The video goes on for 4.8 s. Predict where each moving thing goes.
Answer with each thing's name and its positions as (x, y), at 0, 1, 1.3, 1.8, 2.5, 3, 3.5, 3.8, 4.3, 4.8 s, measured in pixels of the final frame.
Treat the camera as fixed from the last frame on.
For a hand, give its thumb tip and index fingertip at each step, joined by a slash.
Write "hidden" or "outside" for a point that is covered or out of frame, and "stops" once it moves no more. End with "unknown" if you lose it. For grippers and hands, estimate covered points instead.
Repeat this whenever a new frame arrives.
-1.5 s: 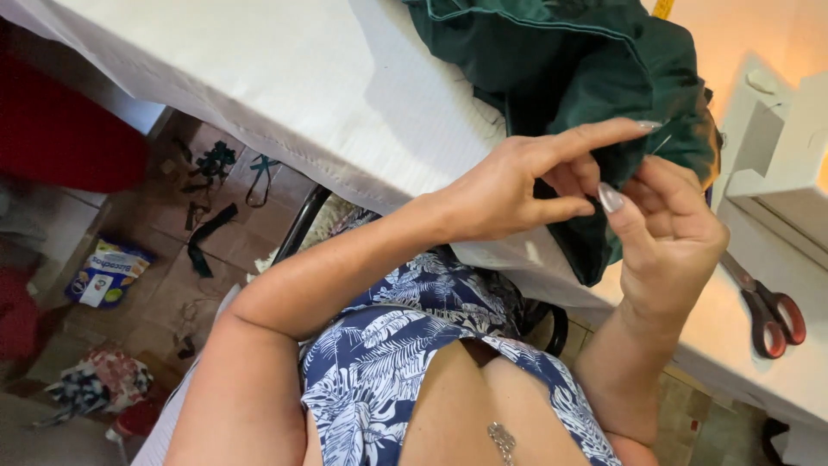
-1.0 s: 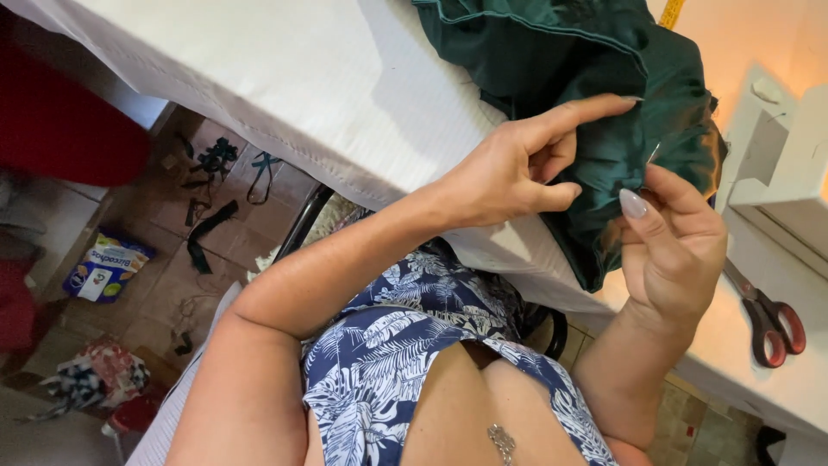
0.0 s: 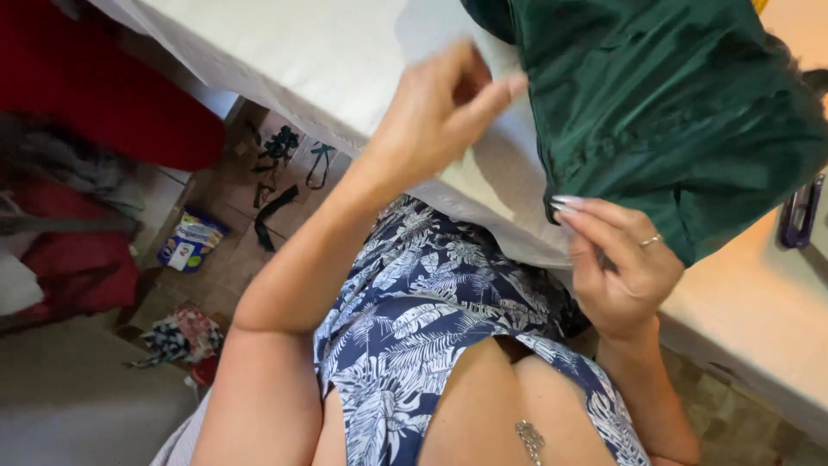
dark green satin garment: (666, 110) (653, 108) (647, 107) (652, 107) (661, 106) (663, 99) (664, 97) (659, 90) (666, 95) (668, 94)
left hand: (519, 80)/(485, 99) (547, 156)/(534, 158) (547, 158)/(535, 160) (548, 160)/(537, 162) (551, 165)/(532, 160) (543, 160)/(542, 150) (551, 169)/(551, 151) (549, 171)/(540, 151) (567, 184)/(556, 170) (563, 175)/(538, 172)
right hand: (575, 219)/(564, 216) (557, 223)/(556, 216) (555, 227)/(552, 224) (558, 224)/(551, 221) (551, 214)/(547, 205) (550, 209)/(546, 202) (545, 193)/(543, 191) (541, 186)/(543, 187) (542, 195)/(550, 195) (552, 208)/(581, 185)

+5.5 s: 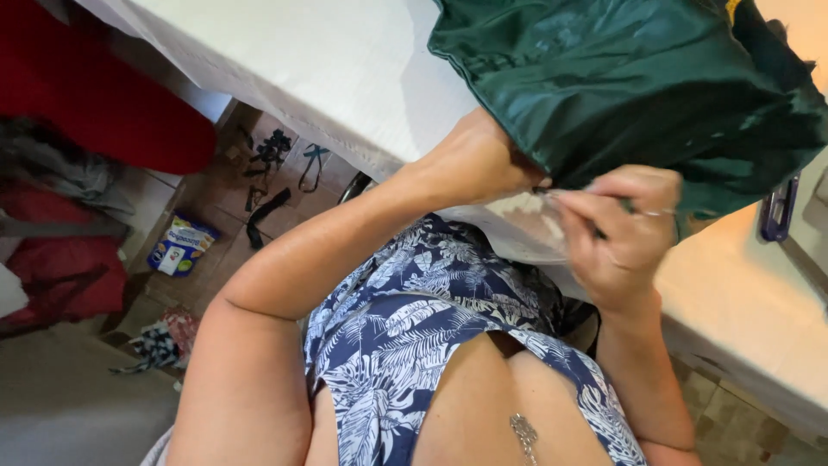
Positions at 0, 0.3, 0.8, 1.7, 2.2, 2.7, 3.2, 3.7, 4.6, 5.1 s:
dark green satin garment: (647, 93) (652, 83) (610, 42) (594, 74) (596, 78) (629, 87) (625, 85) stops
sewing needle with thread: hidden hidden hidden hidden hidden (586, 186) (589, 173) (579, 180) (603, 173) (646, 109)
left hand: (561, 176)/(542, 174) (567, 160)/(547, 153) (586, 186)/(544, 186) (576, 201)/(520, 201) (573, 193)/(522, 197) (562, 196)/(526, 199) (559, 200)/(525, 198) (558, 199)/(525, 201) (546, 182)/(524, 183) (551, 186)/(523, 188)
right hand: (557, 191)/(559, 197) (651, 187)/(645, 186) (598, 83)/(609, 71) (638, 16)/(655, 3) (636, 65)/(642, 45) (638, 163)/(605, 170) (647, 158)/(609, 159) (631, 166)/(601, 164) (642, 183)/(624, 174) (671, 113)/(682, 110)

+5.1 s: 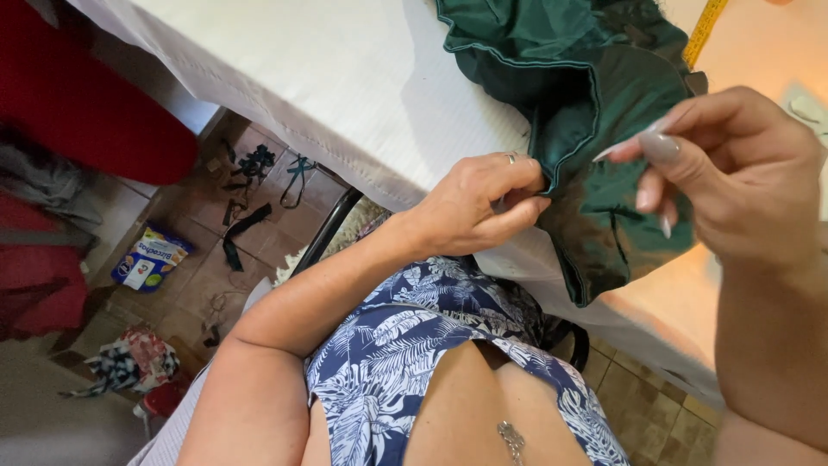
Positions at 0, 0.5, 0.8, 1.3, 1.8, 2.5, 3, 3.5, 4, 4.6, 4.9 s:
dark green satin garment: (605, 110) (581, 109) (597, 116) (606, 116) (632, 103) (627, 134) (588, 126) (573, 171) (595, 151) (587, 130) (577, 137)
sewing needle with thread: (626, 135) (676, 62) (714, 7) (702, 149) (670, 159) (636, 171) (588, 155) (545, 79) (540, 36) (646, 19) (593, 64)
left hand: (544, 200)/(518, 201) (551, 219)/(522, 217) (554, 217)/(522, 218) (536, 222)/(544, 226) (616, 198)/(635, 187) (567, 92)/(640, 5) (606, 46)/(635, 11) (513, 88)/(500, 67) (517, 164)/(523, 130) (505, 125)/(517, 124) (503, 127)/(511, 125)
right hand: (649, 138)/(658, 136) (634, 61)/(648, 62) (693, 23)/(704, 32) (668, 162)/(707, 145) (626, 211)/(673, 175) (596, 216)/(609, 192) (527, 206)/(550, 174) (570, 124)/(531, 106) (539, 94)/(540, 69) (626, 95)/(598, 64) (587, 121)/(587, 83)

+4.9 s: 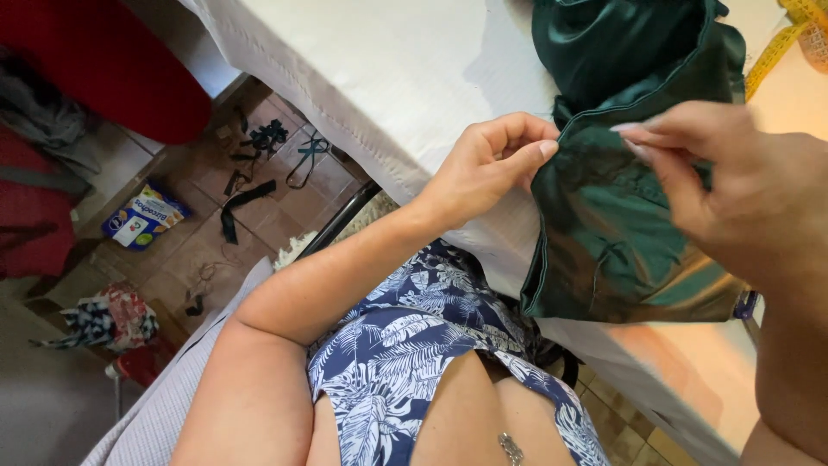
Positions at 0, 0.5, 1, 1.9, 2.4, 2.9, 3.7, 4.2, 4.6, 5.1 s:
dark green satin garment: (624, 168) (619, 181) (618, 181) (632, 204) (631, 210) (634, 212) (659, 126) (682, 146) (686, 154) (684, 155)
sewing needle with thread: (659, 101) (582, 141) (578, 141) (574, 139) hidden hidden hidden hidden hidden hidden
left hand: (551, 147)/(558, 146) (554, 147)/(562, 148) (553, 149)/(561, 147) (562, 168)/(561, 153) (556, 163)/(561, 148) (556, 164)/(559, 154) (547, 184)/(544, 189) (560, 162)/(559, 166) (569, 160)/(560, 169) (566, 153)/(550, 165)
right hand: (639, 155)/(647, 118) (627, 138)/(605, 130) (626, 134)/(603, 134) (605, 124)/(605, 126) (599, 119)/(598, 122) (589, 131)/(588, 130) (573, 163)/(560, 171) (561, 165)/(572, 150) (564, 171)/(582, 149) (583, 169)/(588, 147)

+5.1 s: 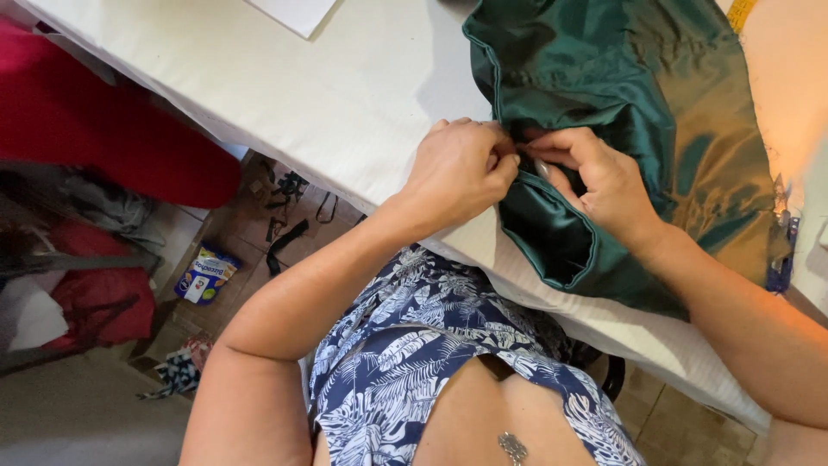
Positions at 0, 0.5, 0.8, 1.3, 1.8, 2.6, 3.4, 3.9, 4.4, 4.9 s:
dark green satin garment: (637, 129) (634, 122) (623, 110) (594, 108) (555, 123) (556, 117) (578, 150) (582, 156) (588, 156) (569, 155)
left hand: (510, 155)/(501, 169) (515, 155)/(493, 164) (509, 151)/(492, 153) (513, 171)/(511, 163) (504, 190)/(514, 189) (485, 165)/(489, 164) (506, 165)/(474, 183) (499, 165)/(470, 185) (487, 170)/(489, 182) (482, 178)/(485, 180)
right hand: (537, 165)/(534, 143) (534, 166)/(530, 150) (530, 153)/(529, 147) (516, 175)/(515, 174) (494, 210)/(491, 204) (416, 318)/(418, 313) (422, 303)/(418, 308) (418, 305)/(412, 309) (523, 239)/(526, 224) (482, 248)/(483, 242)

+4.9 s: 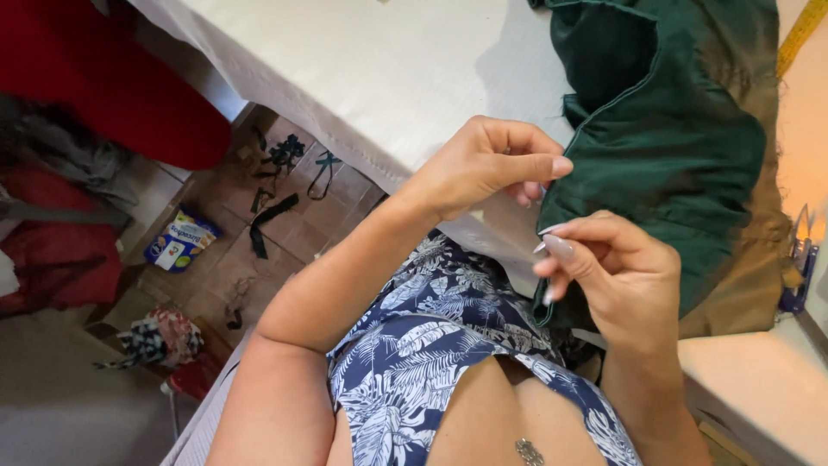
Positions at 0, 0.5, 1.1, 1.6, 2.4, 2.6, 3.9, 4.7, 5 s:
dark green satin garment: (666, 155) (665, 158) (670, 160) (680, 159) (681, 166) (686, 164) (682, 158) stops
sewing needle with thread: hidden (551, 208) (552, 206) (543, 213) (538, 213) (539, 208) hidden hidden (536, 193)
left hand: (566, 168)/(563, 171) (564, 169)/(566, 160) (562, 172)/(562, 162) (565, 182)/(553, 179) (552, 180)/(541, 193) (555, 179)/(540, 199) (543, 181)/(546, 180) (543, 177)/(544, 181) (543, 172)/(546, 173)
right hand: (553, 240)/(553, 234) (544, 246)/(538, 234) (545, 241)/(538, 234) (541, 239)/(534, 231) (532, 239)/(527, 224) (528, 236)/(527, 221) (538, 193)/(537, 197) (525, 206)/(532, 215) (524, 209)/(536, 224)

